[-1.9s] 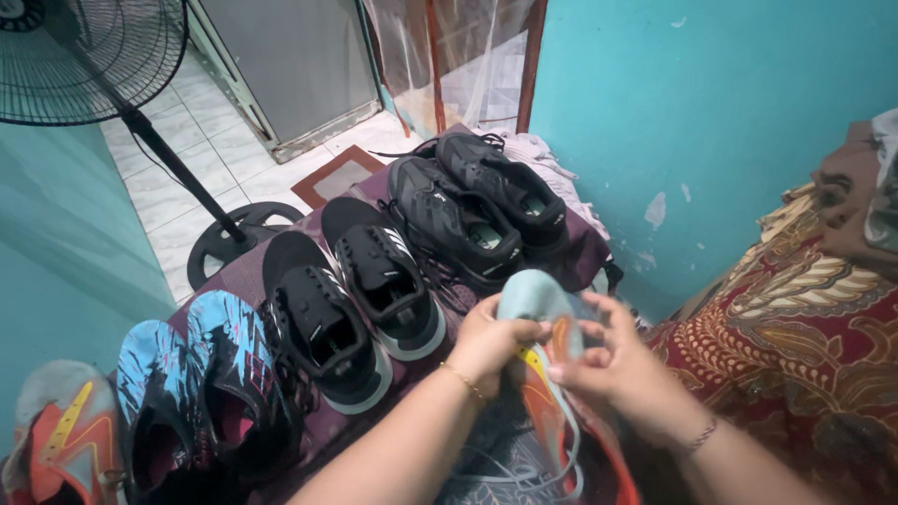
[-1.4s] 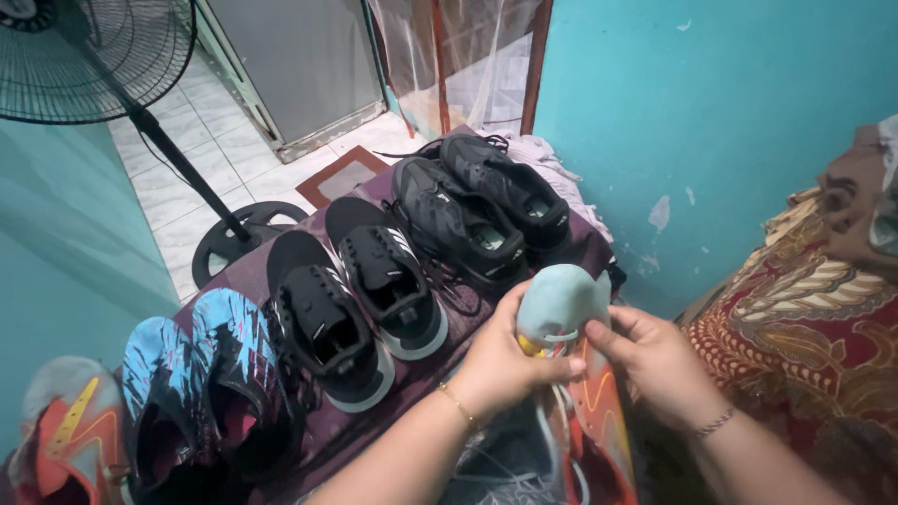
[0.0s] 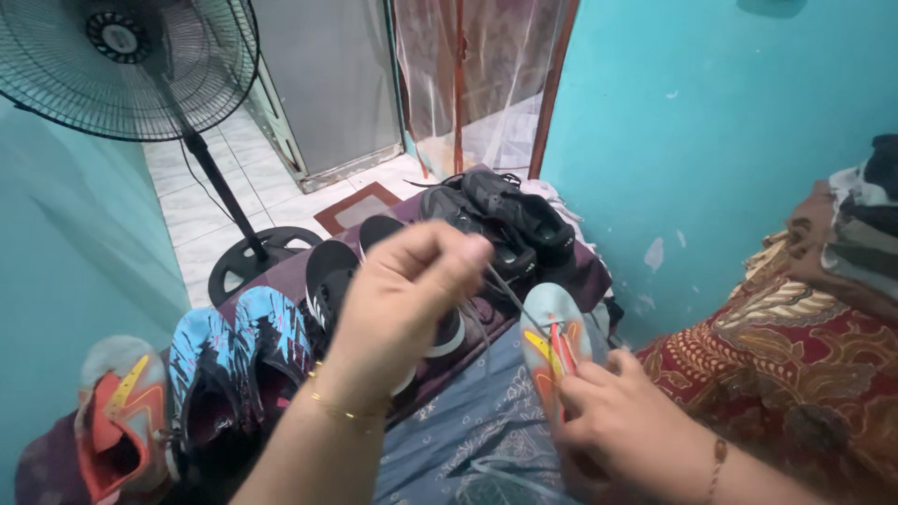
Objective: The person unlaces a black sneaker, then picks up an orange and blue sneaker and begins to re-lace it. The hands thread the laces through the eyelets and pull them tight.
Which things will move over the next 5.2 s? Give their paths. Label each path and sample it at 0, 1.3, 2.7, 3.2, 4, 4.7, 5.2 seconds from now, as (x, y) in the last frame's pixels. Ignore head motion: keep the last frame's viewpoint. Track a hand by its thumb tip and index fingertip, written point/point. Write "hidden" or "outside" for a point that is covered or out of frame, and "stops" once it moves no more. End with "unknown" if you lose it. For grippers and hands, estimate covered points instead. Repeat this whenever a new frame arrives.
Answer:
orange and light blue sneaker: (571, 390) (594, 374) (594, 374) (594, 374) (582, 385) (563, 387) (571, 384)
grey shoelace: (498, 278) (673, 135) (581, 222) (584, 301) (697, 404) (572, 399) (571, 373)
left hand: (475, 250)/(475, 277) outside (624, 142)/(624, 107) (593, 257)/(560, 181) (608, 488)/(621, 464) (528, 325)/(528, 314) (524, 331)/(526, 317)
right hand: (583, 474)/(568, 447) outside (616, 201)/(598, 236) (613, 255)/(586, 237) (824, 171)/(792, 175) (582, 323)/(578, 332) (574, 367)/(593, 374)

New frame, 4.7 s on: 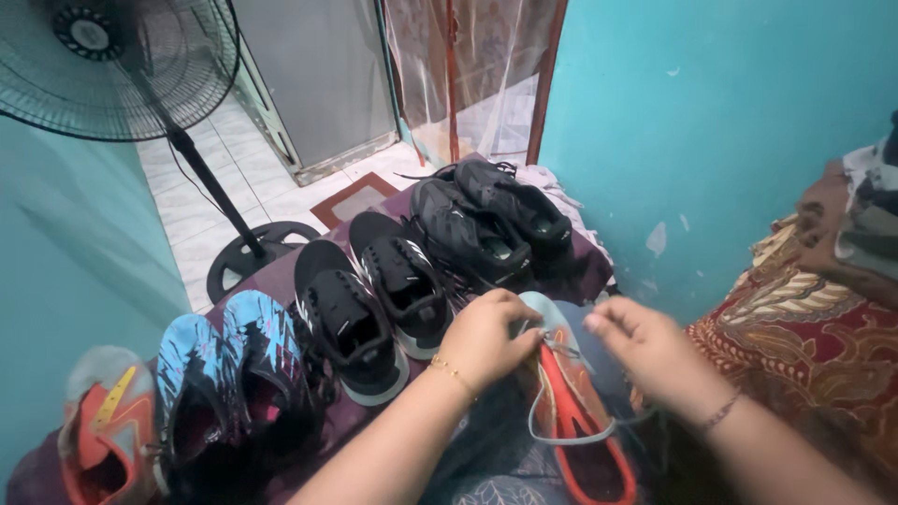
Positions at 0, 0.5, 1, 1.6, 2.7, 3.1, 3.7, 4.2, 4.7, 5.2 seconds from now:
orange and light blue sneaker: (572, 400) (581, 394) (584, 397) (579, 404) (574, 418) (586, 408) (556, 406) (576, 377) stops
grey shoelace: (582, 407) (581, 380) (584, 378) (570, 379) (688, 338) (707, 354) (558, 415) (602, 412) (575, 398) (578, 391)
left hand: (535, 331)/(536, 319) (531, 336)/(534, 322) (544, 325)/(540, 320) (525, 334)/(548, 307) (623, 429)/(646, 363) (609, 469)/(612, 432) (524, 375)/(490, 351) (580, 372)/(553, 316) (558, 388)/(559, 354) (566, 353)/(543, 317)
right hand: (593, 327)/(589, 336) (584, 375)/(605, 381) (587, 376)/(605, 382) (586, 370)/(587, 349) outside unknown

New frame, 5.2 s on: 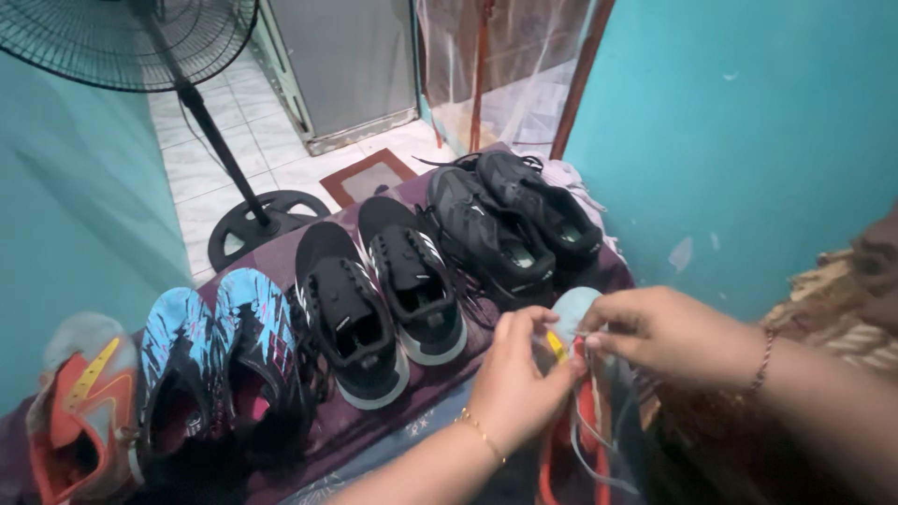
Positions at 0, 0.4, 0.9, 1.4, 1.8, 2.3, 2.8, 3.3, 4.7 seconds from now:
orange and light blue sneaker: (584, 400) (568, 375) (567, 393) (575, 390) (572, 394) (572, 396) (571, 395) (572, 390) (574, 385)
grey shoelace: (585, 407) (569, 385) (567, 396) (571, 389) (575, 395) (574, 401) (576, 396) (575, 390) (572, 371)
left hand: (577, 366)/(552, 322) (549, 357)/(540, 317) (534, 353)/(545, 335) (540, 354)/(549, 332) (536, 352)/(553, 335) (534, 356)/(550, 335) (548, 339)/(544, 330) (549, 339)/(541, 334) (556, 333)/(546, 330)
right hand: (588, 343)/(587, 334) (583, 360)/(575, 354) (552, 318)/(559, 337) (578, 305)/(573, 310) (566, 345)/(572, 338) (570, 349)/(573, 342) (571, 345)/(576, 339) (572, 342)/(572, 338) (601, 310)/(589, 316)

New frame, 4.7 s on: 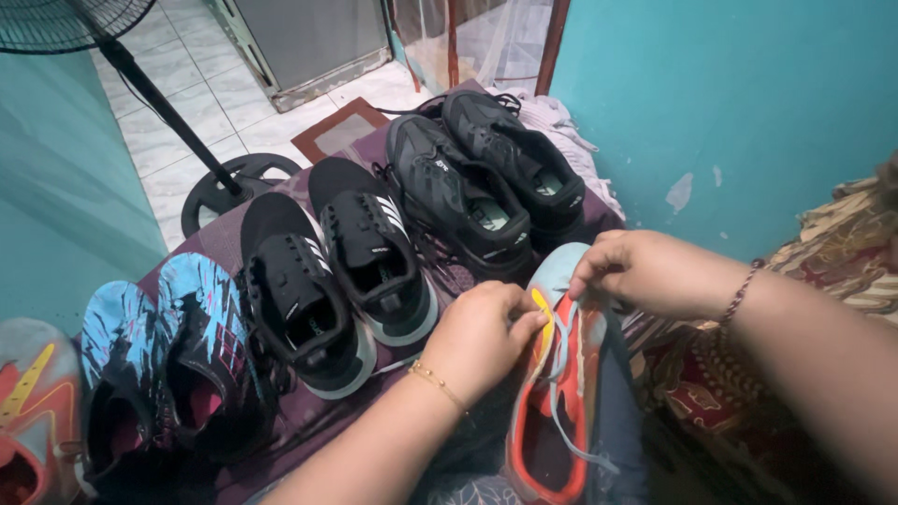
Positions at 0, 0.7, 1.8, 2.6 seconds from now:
grey shoelace: (558, 358) (535, 320) (558, 328) (551, 327)
left hand: (539, 318)/(528, 313) (448, 270)/(452, 267) (522, 291)/(523, 304) (503, 290)/(498, 301)
right hand: (591, 287)/(578, 295) (594, 287)/(583, 294) (583, 282)/(581, 280) (565, 347)/(574, 276)

